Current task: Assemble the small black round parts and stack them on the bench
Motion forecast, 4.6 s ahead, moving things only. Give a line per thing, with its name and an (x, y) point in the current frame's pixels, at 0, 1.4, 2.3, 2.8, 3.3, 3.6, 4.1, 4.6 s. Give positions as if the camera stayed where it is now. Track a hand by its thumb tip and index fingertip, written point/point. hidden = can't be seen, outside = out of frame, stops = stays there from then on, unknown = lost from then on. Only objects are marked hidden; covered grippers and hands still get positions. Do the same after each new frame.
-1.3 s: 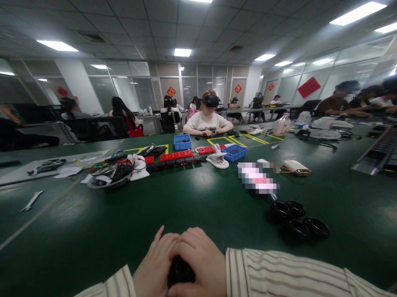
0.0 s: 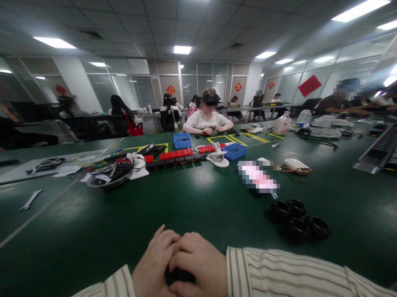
black round plastic part assembly: (180, 275) (181, 276) (174, 271) (179, 262) (176, 270) (180, 261) (176, 270) (179, 261)
left hand: (182, 283)/(187, 254) (178, 284)/(193, 251) (177, 291)/(190, 245) (183, 278)/(178, 255) (178, 291)/(189, 247) (188, 284)/(181, 247) (172, 279)/(185, 264) (183, 278)/(185, 244)
right hand: (171, 296)/(171, 274) (178, 293)/(165, 278) (175, 293)/(156, 277) (172, 274)/(173, 260) (176, 290)/(159, 273) (164, 291)/(168, 255) (178, 283)/(164, 267) (167, 290)/(171, 252)

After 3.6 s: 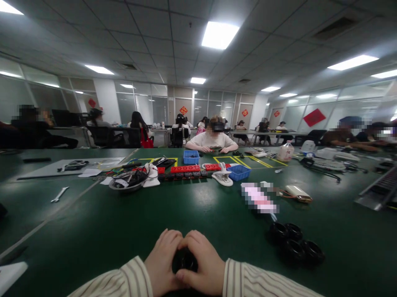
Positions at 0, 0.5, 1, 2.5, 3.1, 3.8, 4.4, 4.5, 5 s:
black round plastic part assembly: (185, 261) (182, 267) (184, 262) (182, 268) (182, 265) (184, 267) (181, 268) (183, 269) (183, 263)
left hand: (190, 284)/(185, 252) (177, 276)/(189, 265) (185, 281)/(189, 249) (181, 284)/(195, 251) (181, 282)/(187, 258) outside/(186, 252) (176, 282)/(190, 268) (179, 289)/(192, 251) (180, 277)/(185, 261)
right hand: (172, 281)/(177, 253) (184, 277)/(173, 261) (174, 282)/(179, 251) (187, 279)/(170, 263) (181, 273)/(174, 255) (174, 286)/(177, 255) (193, 279)/(175, 273) (191, 276)/(175, 262) (177, 277)/(181, 256)

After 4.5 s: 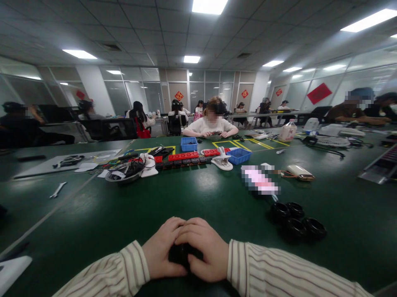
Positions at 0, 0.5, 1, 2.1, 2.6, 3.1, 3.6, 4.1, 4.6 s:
black round plastic part assembly: (184, 254) (185, 248) (183, 253) (183, 247) stops
left hand: (183, 271)/(194, 235) (184, 260)/(188, 245) (182, 272)/(193, 236) (187, 261)/(195, 242) unknown
right hand: (192, 262)/(175, 249) (179, 261)/(182, 242) (189, 263)/(175, 246) (211, 261)/(201, 243) (332, 235)/(324, 221) (326, 229)/(318, 216) (171, 244)/(181, 227) (178, 257)/(171, 249) (172, 263)/(176, 239)

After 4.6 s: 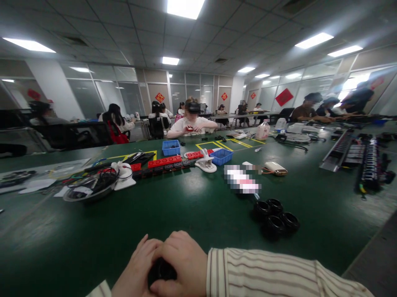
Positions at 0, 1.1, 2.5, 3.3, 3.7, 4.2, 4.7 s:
black round plastic part assembly: (161, 272) (160, 289) (163, 279) (164, 283) (163, 276) (162, 291) (163, 278)
left hand: (162, 283)/(170, 254) (159, 291)/(176, 256) (165, 291)/(173, 250) (164, 291)/(176, 251) (168, 285)/(172, 258) (157, 294)/(178, 254) (169, 293)/(169, 259)
right hand: outside/(154, 264) outside/(145, 288) outside/(154, 265) outside/(151, 276) outside/(158, 263) outside/(145, 295) outside/(157, 263)

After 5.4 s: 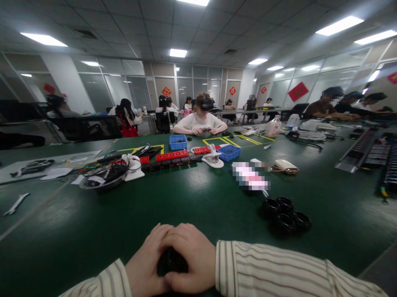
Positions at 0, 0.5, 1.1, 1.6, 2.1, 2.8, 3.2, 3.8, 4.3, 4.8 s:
left hand: (172, 276)/(181, 237) (168, 271)/(180, 252) (177, 286)/(181, 240) (168, 277)/(180, 257) (179, 288)/(181, 240) (164, 276)/(180, 261) (181, 288)/(176, 242) (169, 276)/(184, 243) (175, 277)/(176, 250) (171, 280)/(183, 243)
right hand: (165, 285)/(160, 251) (164, 276)/(163, 252) (159, 291)/(163, 250) (166, 283)/(159, 260) (158, 292)/(164, 249) (175, 281)/(158, 273) (158, 278)/(168, 244) (175, 278)/(157, 271) (161, 282)/(163, 253) (177, 284)/(159, 281)

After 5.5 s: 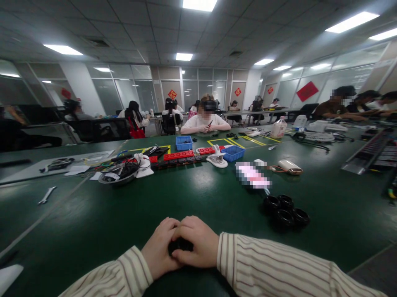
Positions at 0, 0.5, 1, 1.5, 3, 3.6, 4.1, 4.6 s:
black round plastic part assembly: (181, 247) (182, 246) (181, 248) (181, 256) (183, 249) (182, 248) (182, 254) (183, 248)
left hand: (181, 257)/(186, 241) (182, 266)/(189, 228) (182, 257)/(187, 238) (179, 264)/(190, 230) (185, 262)/(187, 241) (183, 260)/(186, 224) (179, 263)/(191, 246) (186, 273)/(187, 231)
right hand: (175, 256)/(174, 244) (179, 254)/(171, 239) (174, 256)/(173, 244) (185, 266)/(166, 255) (177, 262)/(174, 240) (180, 262)/(172, 240) (187, 263)/(172, 254) (174, 262)/(175, 235)

